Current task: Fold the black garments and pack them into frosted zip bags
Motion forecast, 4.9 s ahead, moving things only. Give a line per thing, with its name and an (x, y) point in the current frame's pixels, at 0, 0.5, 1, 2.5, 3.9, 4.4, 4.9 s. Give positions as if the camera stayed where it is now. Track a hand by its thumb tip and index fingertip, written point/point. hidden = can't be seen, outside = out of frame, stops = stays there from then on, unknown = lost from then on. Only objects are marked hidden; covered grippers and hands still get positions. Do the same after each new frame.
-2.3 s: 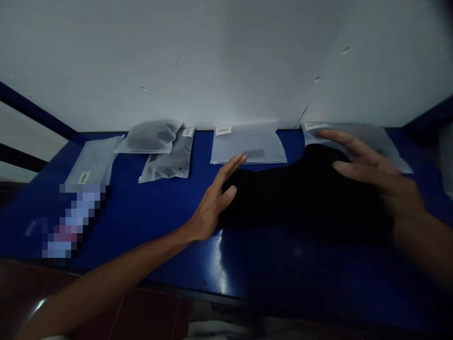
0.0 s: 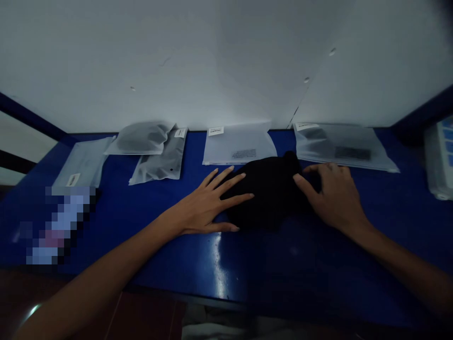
black garment: (265, 193) (272, 189) (255, 197) (257, 205) (260, 224) (262, 216) (280, 209)
frosted zip bag: (239, 144) (239, 144) (239, 144) (245, 152) (265, 174) (270, 172) (273, 178)
left hand: (240, 233)/(256, 196) (244, 225)/(256, 184) (235, 208)/(256, 185) (237, 181)/(241, 164) (238, 205)/(262, 194) (239, 201)/(249, 194) (255, 216)/(272, 209)
right hand: (293, 178)/(302, 173) (288, 192)/(290, 180) (270, 230)/(261, 217) (280, 216)/(262, 210) (283, 214)/(270, 210) (288, 205)/(274, 202) (302, 192)/(290, 184)

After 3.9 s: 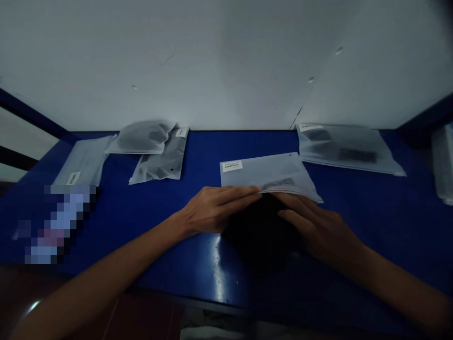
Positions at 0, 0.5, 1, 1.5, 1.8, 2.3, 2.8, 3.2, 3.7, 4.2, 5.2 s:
black garment: (262, 227) (264, 219) (283, 212) (276, 198) (277, 192) (274, 192) (266, 184) (269, 180) (269, 182) (276, 186) (267, 181)
frosted zip bag: (268, 176) (273, 174) (277, 180) (272, 180) (280, 187) (276, 187) (267, 180) (272, 179) (275, 181) (281, 185) (269, 179)
left hand: (240, 207)/(264, 197) (240, 203)/(251, 196) (257, 219)/(275, 212) (256, 219)/(276, 206) (258, 222)/(273, 217) (250, 214)/(259, 201) (243, 207)/(263, 195) (242, 203)/(237, 204) (246, 206)/(243, 204) (259, 218)/(265, 202) (237, 212)/(231, 215)
right hand: (285, 217)/(272, 213) (291, 208)/(276, 205) (306, 195)/(293, 186) (292, 199)/(277, 192) (297, 198)/(287, 185) (298, 202)/(285, 197) (267, 219)/(269, 190) (276, 208)/(276, 191) (275, 228)/(258, 222) (271, 242)/(255, 234) (275, 210)/(268, 211)

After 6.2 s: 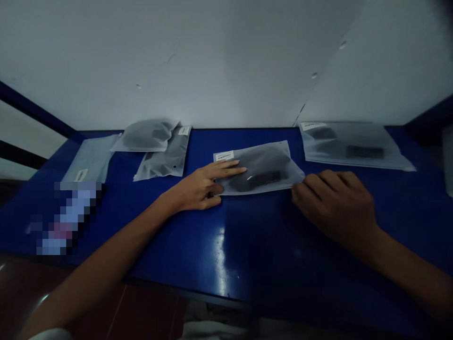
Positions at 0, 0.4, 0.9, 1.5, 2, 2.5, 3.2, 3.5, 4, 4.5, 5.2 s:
black garment: (260, 170) (258, 168) (265, 188) hidden hidden hidden hidden hidden hidden hidden hidden
frosted zip bag: (259, 169) (257, 167) (265, 186) (348, 131) (368, 131) stops
frosted zip bag: (166, 157) (166, 157) (166, 157) (166, 157) (166, 157) (166, 157) (166, 157) (165, 158) (182, 157) (196, 158) (253, 171)
black garment: hidden hidden hidden hidden hidden hidden hidden hidden (182, 159) (196, 160) (252, 171)
left hand: (224, 196)/(214, 204) (223, 194)/(213, 202) (235, 218)/(226, 216) (240, 210)/(255, 183) unknown
right hand: (299, 186)/(301, 197) (299, 184)/(298, 187) (292, 194)/(274, 186) (379, 152)/(371, 125) (316, 168)/(332, 126) (280, 205)/(270, 177) stops

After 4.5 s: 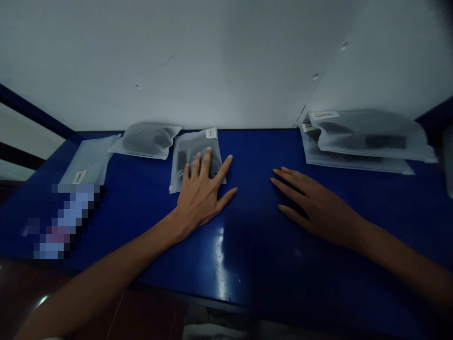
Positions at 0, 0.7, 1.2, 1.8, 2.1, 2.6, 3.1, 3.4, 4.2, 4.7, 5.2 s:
frosted zip bag: (196, 161) (254, 173) (251, 169) (253, 172) (253, 174) (253, 173) (254, 173) (253, 172) (257, 172) (249, 173) (257, 173)
black garment: (196, 161) (253, 173) (250, 169) (253, 172) (253, 174) (253, 173) (253, 173) (252, 172) (256, 172) (248, 172) (256, 173)
left hand: (237, 190)/(232, 157) (256, 219)/(256, 178) (250, 213)/(258, 186) (250, 210)/(261, 210) (256, 212)/(265, 211) (261, 217)/(270, 215) (253, 205)/(263, 203) (253, 204)/(264, 204) (238, 189)/(239, 189) (232, 194)/(234, 193) (225, 195)/(226, 194)

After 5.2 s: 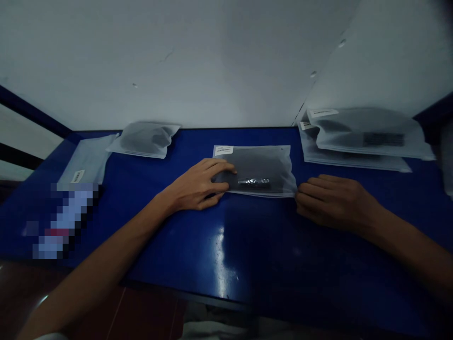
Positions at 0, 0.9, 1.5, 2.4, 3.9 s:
frosted zip bag: (255, 171) (258, 170) (263, 169) (264, 171) (255, 158)
black garment: (254, 171) (257, 171) (260, 174) (263, 184) (259, 214)
left hand: (223, 193)/(224, 192) (230, 191)/(229, 190) (238, 190)/(241, 188) (244, 201)/(255, 178) (229, 176)/(234, 168)
right hand: (297, 196)/(303, 203) (301, 194)/(307, 201) (274, 218)/(263, 198) (280, 211)/(267, 209) (282, 270)/(264, 244)

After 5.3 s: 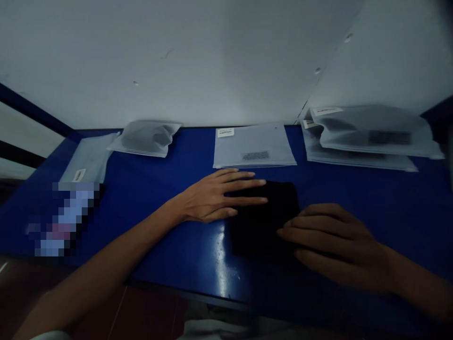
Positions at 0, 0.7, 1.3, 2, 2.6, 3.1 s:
black garment: (265, 217) (259, 188) (262, 195) (261, 188) (271, 193) (268, 195)
left hand: (238, 218)/(262, 200) (226, 177)/(217, 176) (237, 191)/(228, 186) (217, 183)/(206, 184) (236, 211)/(233, 190) (217, 207)/(227, 202)
right hand: (297, 244)/(295, 258) (306, 195)/(288, 187) (285, 212)/(265, 202) unknown

